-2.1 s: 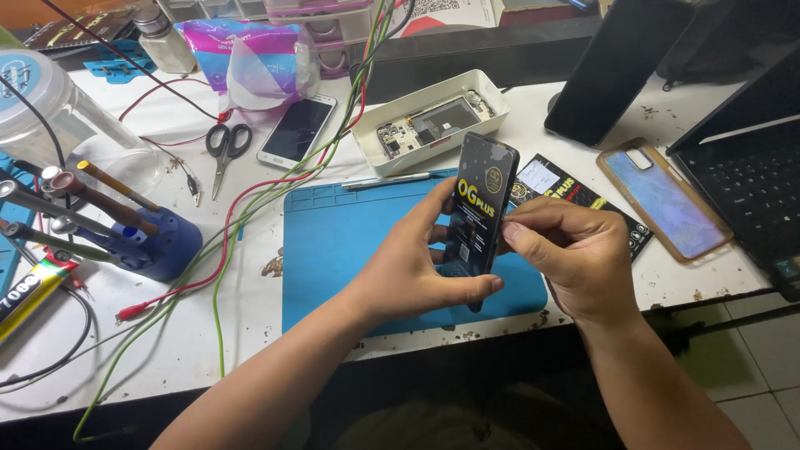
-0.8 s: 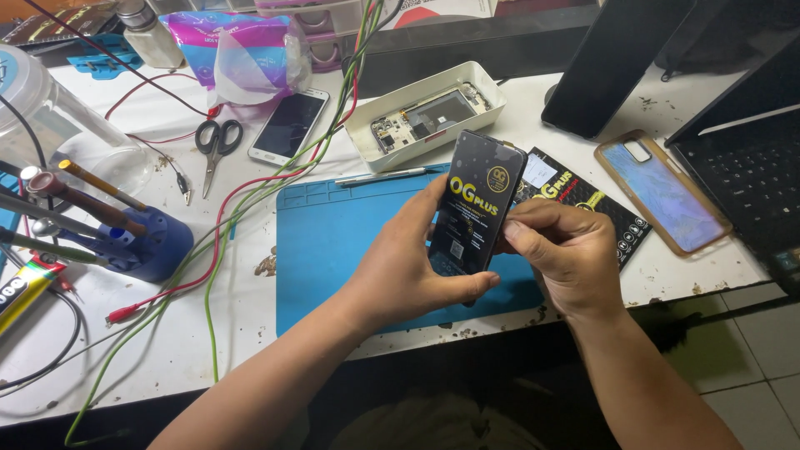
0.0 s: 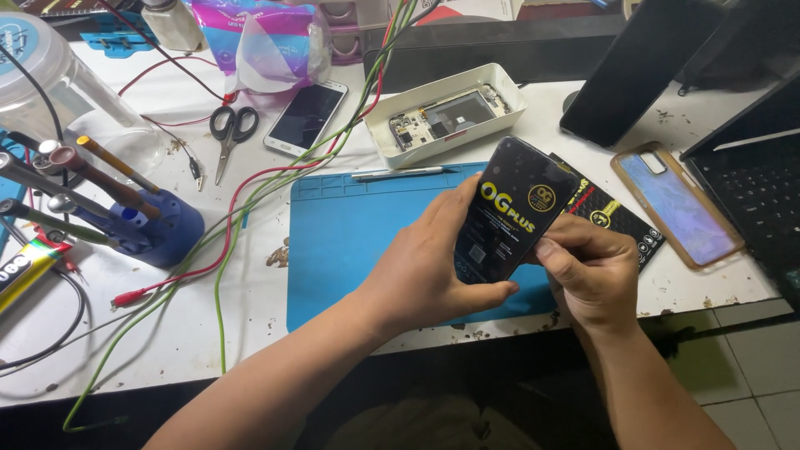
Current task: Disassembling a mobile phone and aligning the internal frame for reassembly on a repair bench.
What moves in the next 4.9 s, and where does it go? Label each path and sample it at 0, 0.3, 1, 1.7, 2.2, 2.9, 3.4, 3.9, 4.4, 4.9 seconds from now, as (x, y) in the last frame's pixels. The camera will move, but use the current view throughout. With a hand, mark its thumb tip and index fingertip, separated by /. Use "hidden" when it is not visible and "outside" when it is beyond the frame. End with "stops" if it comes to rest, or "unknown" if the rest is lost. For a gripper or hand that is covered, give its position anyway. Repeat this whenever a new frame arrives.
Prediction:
black Oppo phone with exposed battery: (510, 215) (515, 217) (520, 218) (517, 218) (512, 222) (483, 180) (459, 164) (463, 171) (474, 164) (475, 174)
left hand: (513, 291)/(488, 174) (513, 289)/(486, 174) (515, 293)/(487, 176) (512, 291)/(484, 174) (520, 296)/(491, 177) (472, 230)/(445, 142) (455, 216)/(416, 130) (472, 227)/(408, 132) (451, 209)/(434, 144) (446, 201)/(451, 149)
right hand: (541, 245)/(537, 245) (545, 247)/(543, 249) (546, 250)/(544, 254) (546, 250)/(548, 249) (541, 247)/(537, 250) (537, 231)/(523, 216) (526, 240)/(510, 229) (476, 242)/(459, 199) (500, 216)/(481, 166) (507, 223)/(479, 178)

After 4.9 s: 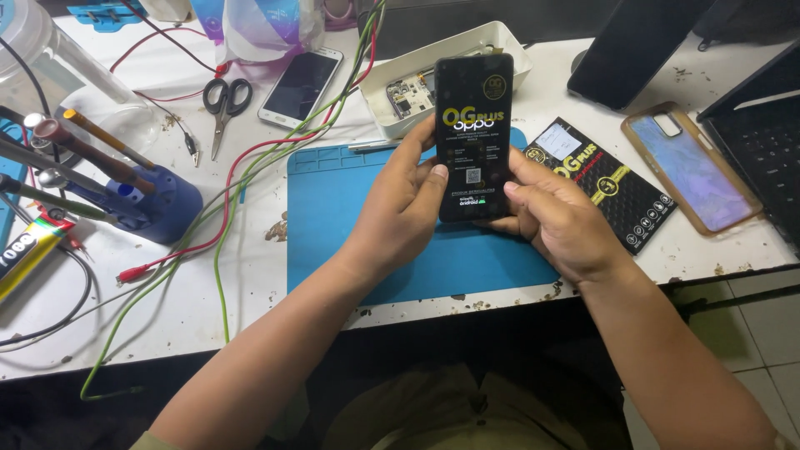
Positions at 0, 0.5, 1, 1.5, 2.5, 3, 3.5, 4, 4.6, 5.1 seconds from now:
black Oppo phone with exposed battery: (474, 138) (475, 140) (472, 142) (469, 143) (469, 142) (468, 144) (468, 145) (469, 139) (447, 203) (454, 221)
left hand: (443, 166)/(447, 111) (438, 160)/(444, 127) (443, 164)/(440, 132) (438, 157)/(437, 132) (433, 156)/(435, 134) (433, 158)/(435, 134) (437, 159)/(436, 134) (466, 163)/(439, 124) (469, 242)/(439, 171) (447, 255)/(448, 218)
right hand: (507, 188)/(478, 142) (511, 189)/(481, 144) (508, 188)/(486, 137) (506, 191)/(484, 138) (503, 194)/(486, 139) (494, 204)/(487, 137) (489, 215)/(486, 132) (503, 209)/(506, 141) (488, 291)/(516, 203) (483, 306)/(534, 182)

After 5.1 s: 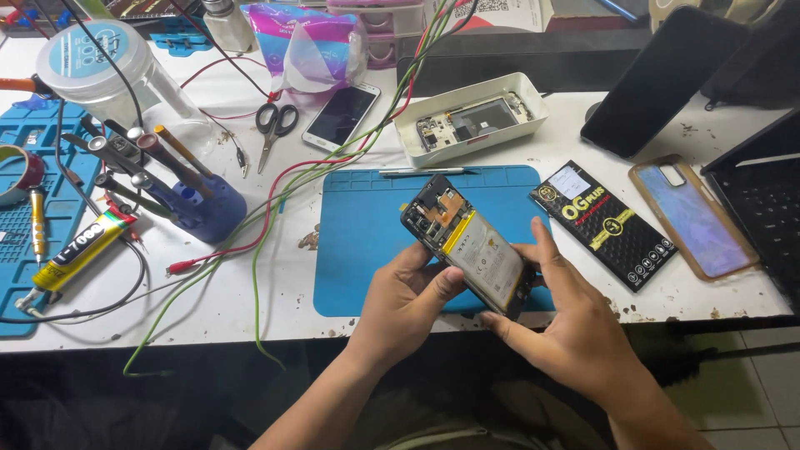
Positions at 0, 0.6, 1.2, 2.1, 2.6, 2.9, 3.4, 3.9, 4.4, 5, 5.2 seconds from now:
phone inner frame with purple rim: (472, 121) (472, 121) (472, 121) (472, 121) (472, 121) (472, 121) (432, 55) (424, 5) outside outside (548, 19)
left hand: (461, 275)/(464, 243) (410, 202)/(409, 192) (415, 178)/(396, 147) (428, 194)/(415, 208) (398, 178)/(410, 181) (419, 180)/(424, 167) (416, 177)/(427, 149) (418, 182)/(428, 161) (419, 177)/(426, 156) (481, 163)/(486, 175) (489, 188)/(489, 195)
right hand: (490, 325)/(542, 219) (460, 313)/(516, 236) (482, 310)/(498, 268) (523, 278)/(518, 239) (536, 257)/(527, 241) (562, 160)/(528, 141) (459, 126)/(418, 129) (442, 97)/(428, 103) (543, 1)/(529, 7) (570, 64)/(557, 56) (554, 90)/(537, 90)

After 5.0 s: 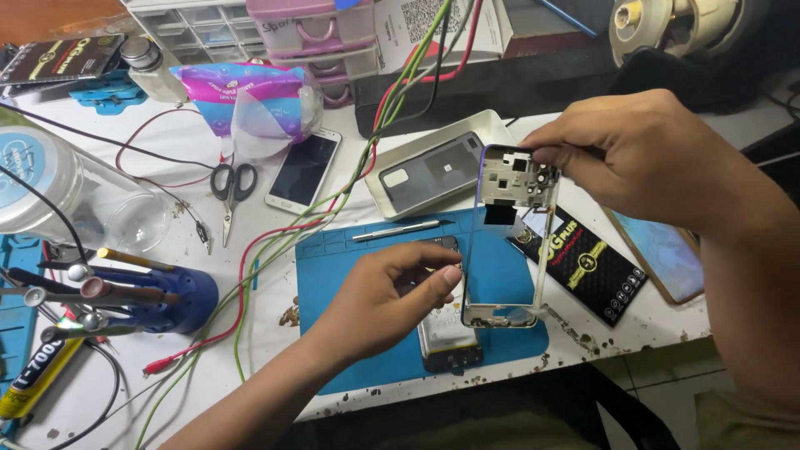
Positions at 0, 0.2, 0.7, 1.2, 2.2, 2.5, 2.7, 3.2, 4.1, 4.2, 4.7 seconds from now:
phone inner frame with purple rim: (510, 238) (504, 254) (413, 256) (395, 280) (430, 267) (477, 262) (477, 283) (461, 298) (500, 288) (525, 283) (504, 245)
black OG Plus screen protector package: (580, 259) (580, 259) (572, 256) (602, 230) (436, 84) stops
left hand: (457, 272)/(464, 264) (468, 283)/(468, 278) (389, 297)/(390, 282) (374, 317)/(378, 310) (404, 308)/(406, 292) (441, 296)/(439, 270) (448, 277)/(450, 230) (453, 276)/(455, 251) (447, 288)/(443, 240) (424, 284)/(421, 250) (401, 280)/(404, 266)
right hand: (538, 157)/(525, 145) (524, 173)/(506, 168) (560, 298)/(584, 228) (632, 257)/(627, 230) (497, 297)/(481, 257) (514, 293)/(499, 281) (510, 305)/(493, 279) (495, 318)/(478, 293) (515, 312)/(500, 297) (550, 308)/(539, 277) (548, 289)/(539, 249)

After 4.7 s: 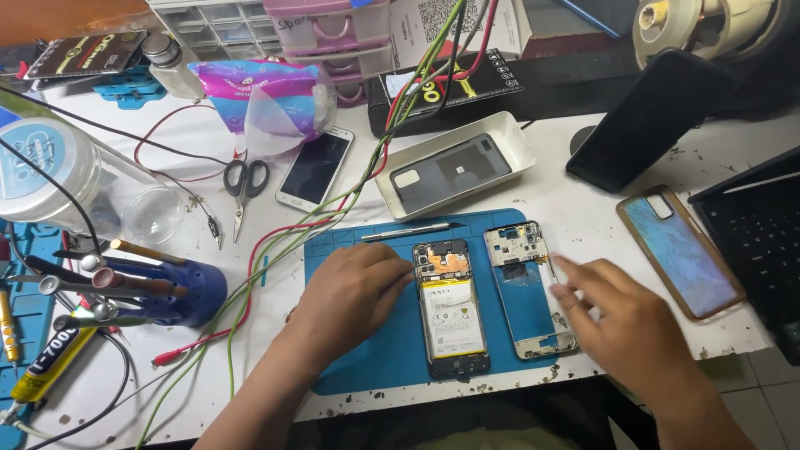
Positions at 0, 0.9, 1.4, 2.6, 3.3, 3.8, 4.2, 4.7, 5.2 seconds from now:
left hand: (409, 282)/(413, 268) (426, 313)/(422, 309) (431, 322)/(420, 319) (436, 345)/(427, 336) (434, 348)/(431, 327) (435, 352)/(430, 327) (434, 354)/(434, 326) (436, 349)/(430, 325) (437, 343)/(428, 322)
right hand: (561, 298)/(552, 257) (489, 319)/(475, 292) (486, 318)/(473, 290) (471, 335)/(469, 294) (481, 339)/(468, 315) (487, 323)/(475, 301) (487, 323)/(474, 301) (485, 321)/(475, 300) (491, 312)/(474, 282)

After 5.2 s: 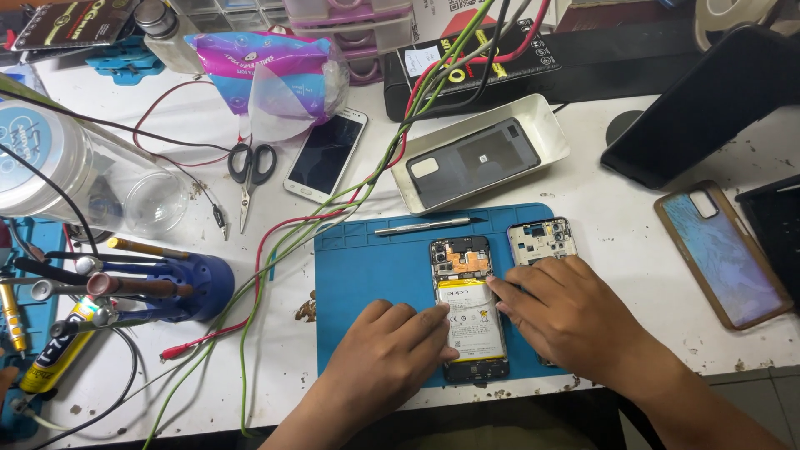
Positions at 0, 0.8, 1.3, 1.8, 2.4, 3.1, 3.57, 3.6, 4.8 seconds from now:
left hand: (454, 351)/(445, 328) (452, 352)/(446, 328) (451, 353)/(447, 327) (471, 378)/(454, 346) (467, 377)/(454, 356) (435, 336)/(436, 318) (449, 342)/(441, 322) (450, 343)/(441, 322) (457, 392)/(448, 385)
right hand: (510, 315)/(494, 284) (507, 313)/(491, 283) (499, 338)/(489, 309) (493, 351)/(487, 321) (481, 263)/(453, 247) (529, 311)/(507, 286) (515, 340)/(502, 314) (514, 339)/(502, 314) (498, 387)/(505, 369)

